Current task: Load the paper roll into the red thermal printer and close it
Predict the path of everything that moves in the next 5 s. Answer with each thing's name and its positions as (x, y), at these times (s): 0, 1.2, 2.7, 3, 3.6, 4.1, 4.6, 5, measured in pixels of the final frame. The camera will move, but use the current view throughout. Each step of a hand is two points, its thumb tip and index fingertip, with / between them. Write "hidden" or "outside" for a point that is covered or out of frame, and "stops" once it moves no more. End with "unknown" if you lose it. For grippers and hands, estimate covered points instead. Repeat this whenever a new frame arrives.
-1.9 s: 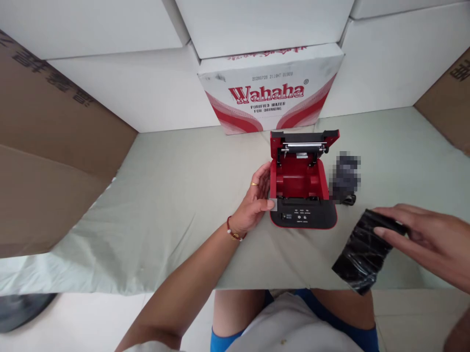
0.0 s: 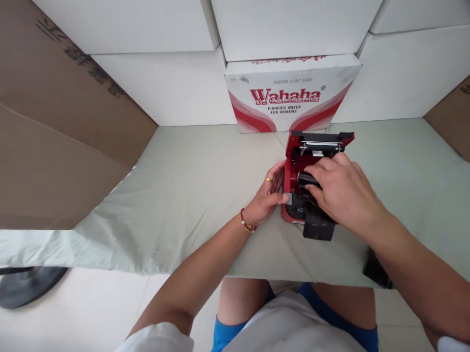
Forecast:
black paper roll with longer tail: (311, 180) (306, 180) (321, 183) (321, 183) (321, 183) (321, 183) (305, 179) (304, 180)
left hand: (290, 198)/(287, 163) (290, 199)/(286, 162) (300, 218)/(311, 213) (300, 219)/(309, 213) (282, 200)/(273, 173) (289, 199)/(275, 160) (289, 198)/(284, 168) (290, 198)/(284, 168)
right hand: (309, 183)/(304, 179) (307, 175)/(299, 166) (352, 154)/(329, 153) (338, 196)/(321, 192) (328, 221)/(316, 206) (327, 230)/(315, 218) (313, 175)/(308, 177) (310, 176)/(305, 179)

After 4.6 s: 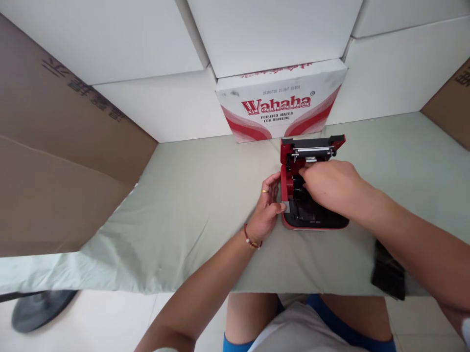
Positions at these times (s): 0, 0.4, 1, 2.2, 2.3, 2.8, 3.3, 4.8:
black paper roll with shorter tail: (389, 264) (389, 264) (389, 264) (364, 213) (324, 196) (305, 183) (305, 187) hidden
black paper roll with longer tail: (302, 185) (301, 185) hidden (349, 239) stops
left hand: (287, 206)/(280, 175) (288, 206)/(281, 175) (286, 205)/(280, 175) (285, 200)/(280, 178) (282, 199)/(275, 179) (307, 232)/(322, 214) (307, 232)/(328, 217) (286, 205)/(276, 172)

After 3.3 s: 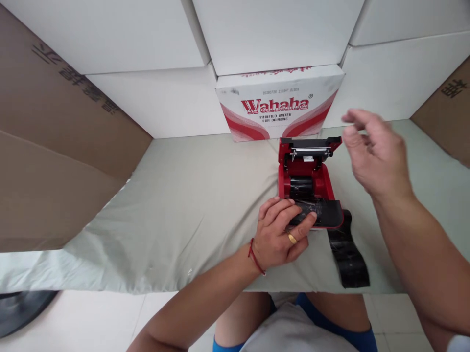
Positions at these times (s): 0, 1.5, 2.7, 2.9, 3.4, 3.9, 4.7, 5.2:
black paper roll with shorter tail: (302, 187) hidden (302, 186) (323, 198) (383, 231) (394, 217) stops
black paper roll with longer tail: (342, 227) (342, 227) (342, 227) (342, 227) (342, 227) (373, 225) (300, 182) (302, 186)
left hand: (302, 231)/(324, 216) (283, 204)/(274, 171) (284, 200)/(279, 172) (284, 199)/(278, 173) (283, 198)/(279, 172) (283, 199)/(279, 173) (282, 204)/(276, 178) (299, 225)/(303, 210)
right hand: (346, 130)/(336, 118) (329, 229)/(318, 220) (304, 188)/(300, 186) unknown

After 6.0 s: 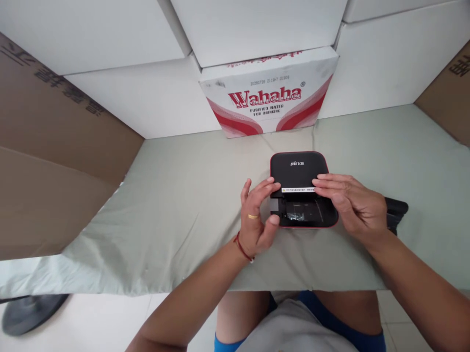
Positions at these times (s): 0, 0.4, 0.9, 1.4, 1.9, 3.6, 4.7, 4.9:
black paper roll with shorter tail: (395, 210) (395, 210) (395, 210) (395, 210) (395, 210) hidden (351, 200) (303, 181)
black paper roll with longer tail: (296, 182) (296, 182) (296, 182) (296, 182) (296, 182) (365, 214) (337, 258) (337, 258)
left hand: (279, 220)/(277, 189) (270, 201)/(273, 187) (275, 200)/(258, 161) (276, 204)/(267, 167) (277, 204)/(271, 168) stops
right hand: (332, 194)/(313, 191) (329, 197)/(310, 194) (323, 226)/(309, 218) (324, 214)/(318, 221) (291, 183)/(293, 183) (356, 213)/(353, 207) (332, 205)/(324, 186) (304, 180)/(296, 171)

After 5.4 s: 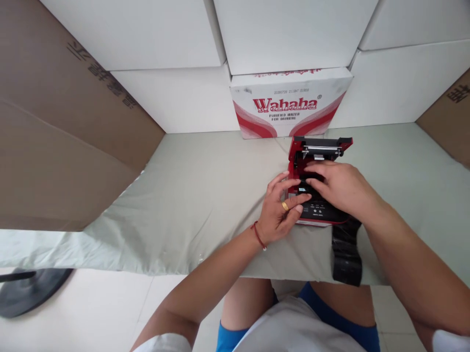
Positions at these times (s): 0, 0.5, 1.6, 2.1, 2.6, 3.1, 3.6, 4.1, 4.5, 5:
black paper roll with shorter tail: (311, 182) (310, 183) hidden hidden hidden (311, 185) (313, 182) (387, 222) (380, 257) (380, 257)
left hand: (299, 209)/(311, 197) (309, 224)/(322, 216) (302, 217)/(307, 193) (289, 196)/(289, 178) (293, 198)/(276, 160) (293, 197)/(286, 170) stops
right hand: (311, 176)/(302, 173) (344, 142)/(335, 133) (325, 207)/(323, 193) (327, 210)/(322, 199) (335, 226)/(327, 219) (319, 181)/(312, 183) (314, 181)/(309, 174) (385, 215)/(383, 212) (346, 218)/(336, 211) (342, 217)/(333, 210)

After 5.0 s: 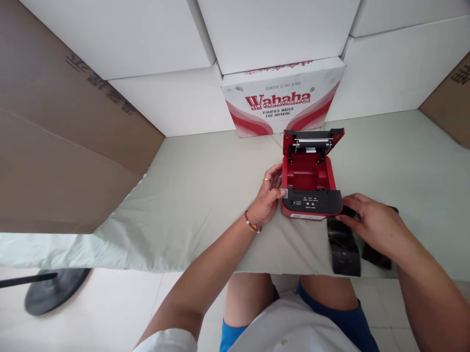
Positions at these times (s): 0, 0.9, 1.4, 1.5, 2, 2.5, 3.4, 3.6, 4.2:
black paper roll with longer tail: (343, 217) (317, 190) (303, 175) (302, 174) (303, 177) (303, 177) hidden hidden hidden
left hand: (286, 191)/(282, 166) (286, 191)/(282, 167) (287, 189)/(283, 167) (287, 190)/(284, 167) (296, 214)/(305, 202) (297, 211)/(305, 196) (298, 211)/(305, 190) (298, 211)/(296, 182) (283, 192)/(271, 161)

